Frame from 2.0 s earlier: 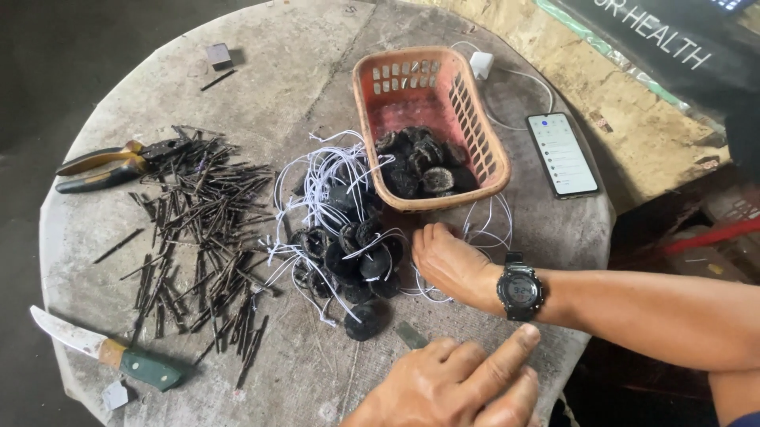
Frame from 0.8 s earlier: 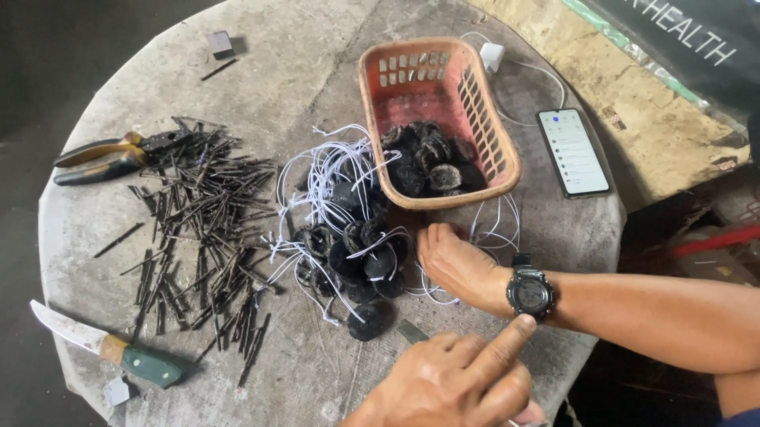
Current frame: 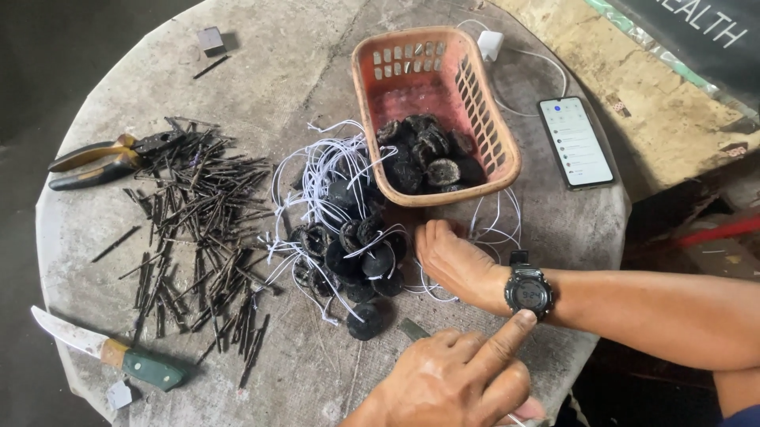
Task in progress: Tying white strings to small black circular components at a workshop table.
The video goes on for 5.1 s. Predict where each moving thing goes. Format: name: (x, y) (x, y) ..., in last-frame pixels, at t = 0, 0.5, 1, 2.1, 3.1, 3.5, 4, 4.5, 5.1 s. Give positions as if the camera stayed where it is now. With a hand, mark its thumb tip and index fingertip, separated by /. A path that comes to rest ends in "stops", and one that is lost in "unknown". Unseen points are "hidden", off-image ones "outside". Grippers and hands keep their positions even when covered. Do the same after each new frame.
needle tool with dark handle: (414, 331) (414, 330) (407, 330) hidden (426, 336) (427, 335) (427, 336) (427, 346) (421, 345)
left hand: (546, 408)/(502, 375) (547, 403)/(504, 371) (543, 400)/(509, 363) (483, 395)/(509, 383) (524, 392)/(528, 378) (530, 381)/(530, 370) (536, 381)/(532, 369) (534, 380)/(541, 378) (524, 355)/(532, 327)

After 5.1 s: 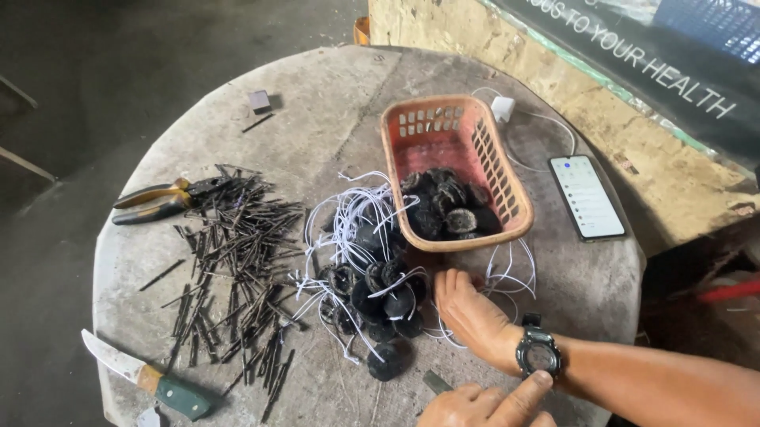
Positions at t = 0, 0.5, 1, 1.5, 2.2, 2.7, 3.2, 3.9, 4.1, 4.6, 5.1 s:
white looped string: (512, 268) (512, 268) (513, 264) (533, 234) (563, 232) (548, 201) (525, 188) (412, 218) (410, 227) (471, 171) (447, 199)
white looped string: hidden hidden hidden (498, 246) (460, 193) stops
needle tool with dark handle: (437, 383) (440, 380) (443, 379) (437, 370) (517, 316) (484, 275) hidden hidden hidden (399, 231) hidden
left hand: (537, 399)/(543, 370) (524, 416)/(547, 375) (498, 416)/(506, 400) (531, 403)/(536, 402) (547, 270)/(515, 228) (503, 247)/(501, 250) (451, 222)/(452, 233) (375, 225)/(380, 237) (375, 236)/(376, 246) (436, 233)/(386, 210) (425, 214)/(425, 211)
right hand: (448, 304)/(469, 298) (450, 305)/(462, 292) (456, 295)/(453, 289) (550, 183)/(541, 174) (607, 149)/(616, 138) (679, 115)/(714, 87) (677, 125)/(724, 80) (425, 239)/(415, 219) (426, 228)/(416, 230) (491, 164)/(479, 176) (468, 192)/(461, 203)

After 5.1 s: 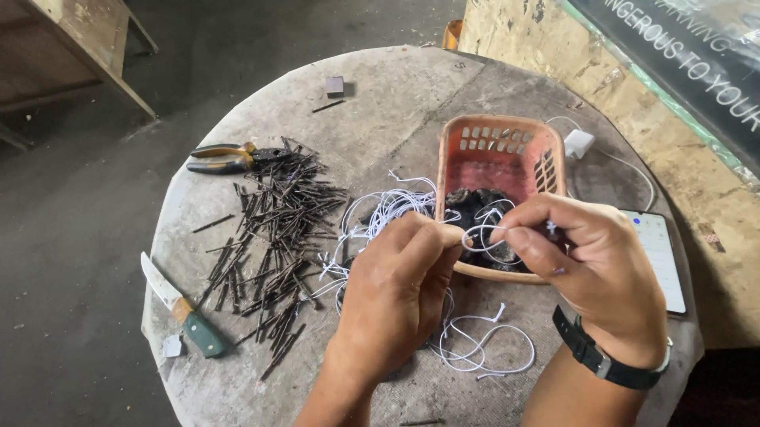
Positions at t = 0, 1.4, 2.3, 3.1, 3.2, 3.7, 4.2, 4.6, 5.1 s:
white looped string: (487, 237) (665, 191) outside outside outside outside outside outside (678, 151)
white looped string: (499, 231) (499, 231) (544, 245) (473, 335) stops
needle tool with dark handle: hidden (388, 239) (512, 285) (483, 191) (481, 184) (477, 181) (472, 191) (438, 176) (500, 186)
left hand: (459, 247)/(460, 243) (390, 250)/(389, 259) (516, 287)/(522, 280) (510, 214)/(501, 204) (510, 191)/(506, 190) (515, 203)/(503, 192) (519, 210)/(503, 192) (489, 185)/(484, 184) (505, 199)/(513, 186)
right hand: (512, 234)/(502, 243) (688, 230)/(684, 242) outside outside outside outside outside outside (654, 184)/(643, 185)

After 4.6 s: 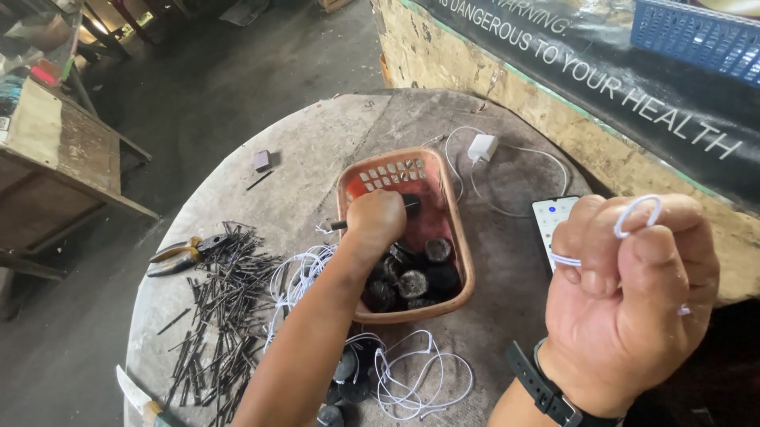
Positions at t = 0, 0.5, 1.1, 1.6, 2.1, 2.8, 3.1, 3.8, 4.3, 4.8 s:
white looped string: (629, 222) (421, 191) (415, 216) (473, 190) (400, 208) (379, 226) (387, 226) (377, 187) (391, 218) (406, 248)
needle tool with dark handle: (344, 224) (326, 248) (337, 274) hidden hidden hidden (260, 280) (211, 323) (204, 330) (214, 332)
black round disc: hidden (357, 257) (351, 264) (398, 231) (364, 242) (332, 260) hidden hidden hidden hidden
worn gray-black disc: hidden hidden hidden hidden hidden hidden hidden (279, 256) (292, 254) (279, 278)
left hand: (393, 219)/(393, 217) (331, 259)/(341, 243) (349, 278)/(347, 264) (402, 241)/(400, 231) (363, 248)/(364, 219) (332, 271)/(325, 249) (265, 285)/(261, 269) (223, 319)/(211, 306) (220, 322)/(203, 311) (228, 322)/(216, 311)
right hand: (645, 234)/(622, 236) (410, 226)/(413, 224) (384, 242)/(391, 238) (434, 215)/(432, 218) (395, 225)/(400, 233) (377, 241)/(382, 230) (394, 232)/(405, 225) (379, 210)/(385, 200) (398, 214)/(406, 231) (420, 275)/(409, 253)

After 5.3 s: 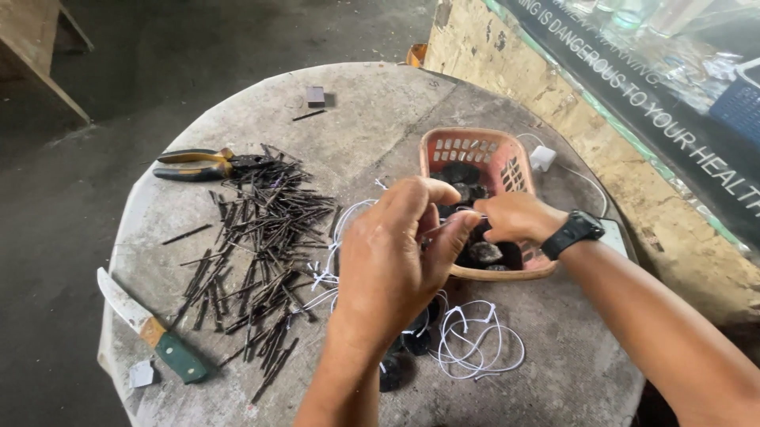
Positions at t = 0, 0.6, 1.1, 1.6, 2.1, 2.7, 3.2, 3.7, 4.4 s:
white looped string: (475, 213) (560, 161) (528, 189) (526, 186) (534, 194) (557, 210) (543, 213) (530, 216) (530, 213)
needle tool with dark handle: (435, 231) hidden hidden hidden hidden hidden (525, 216) (507, 213) (501, 207)
black round disc: hidden (523, 186) (501, 199) (505, 208) (489, 219) (502, 219) (510, 223) (491, 216) (482, 215)
left hand: (473, 218)/(451, 205) (473, 223)/(468, 219) (476, 231)/(475, 224) (481, 238)/(482, 223) (484, 237)/(480, 230) (491, 228)/(481, 229) (494, 237)/(479, 245) (474, 232)/(462, 239) (467, 227)/(462, 233)
right hand: (485, 234)/(486, 224) (540, 185)/(533, 179) (513, 196)/(501, 179) (514, 199)/(498, 186) (504, 215)/(487, 198) (541, 195)/(521, 175) (502, 209)/(492, 167) (510, 221)/(513, 191) (538, 216)/(528, 188)

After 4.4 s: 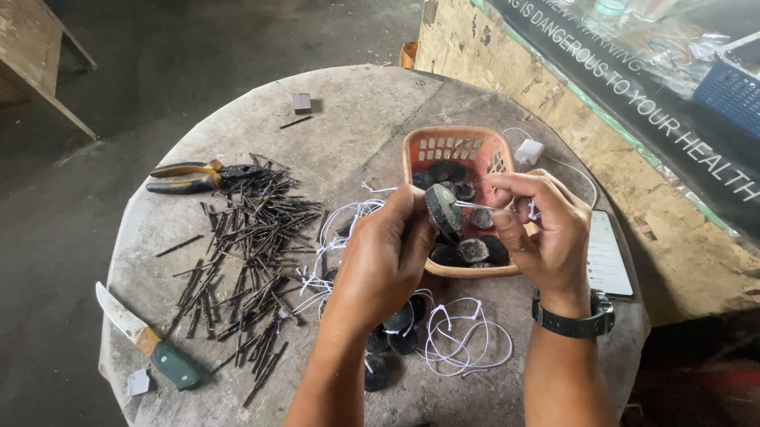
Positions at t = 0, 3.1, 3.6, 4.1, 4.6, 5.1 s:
white looped string: (493, 208) hidden hidden (544, 209) (496, 218) (462, 229)
needle tool with dark handle: (461, 204) hidden hidden hidden (419, 218) (408, 212)
black round disc: (443, 212) hidden hidden (542, 182) (476, 195) (442, 215)
left hand: (429, 224)/(424, 231) (247, 234)/(247, 240) (237, 235)/(237, 230) (263, 237)/(266, 239) (408, 224)/(412, 219) (412, 220)/(402, 216)

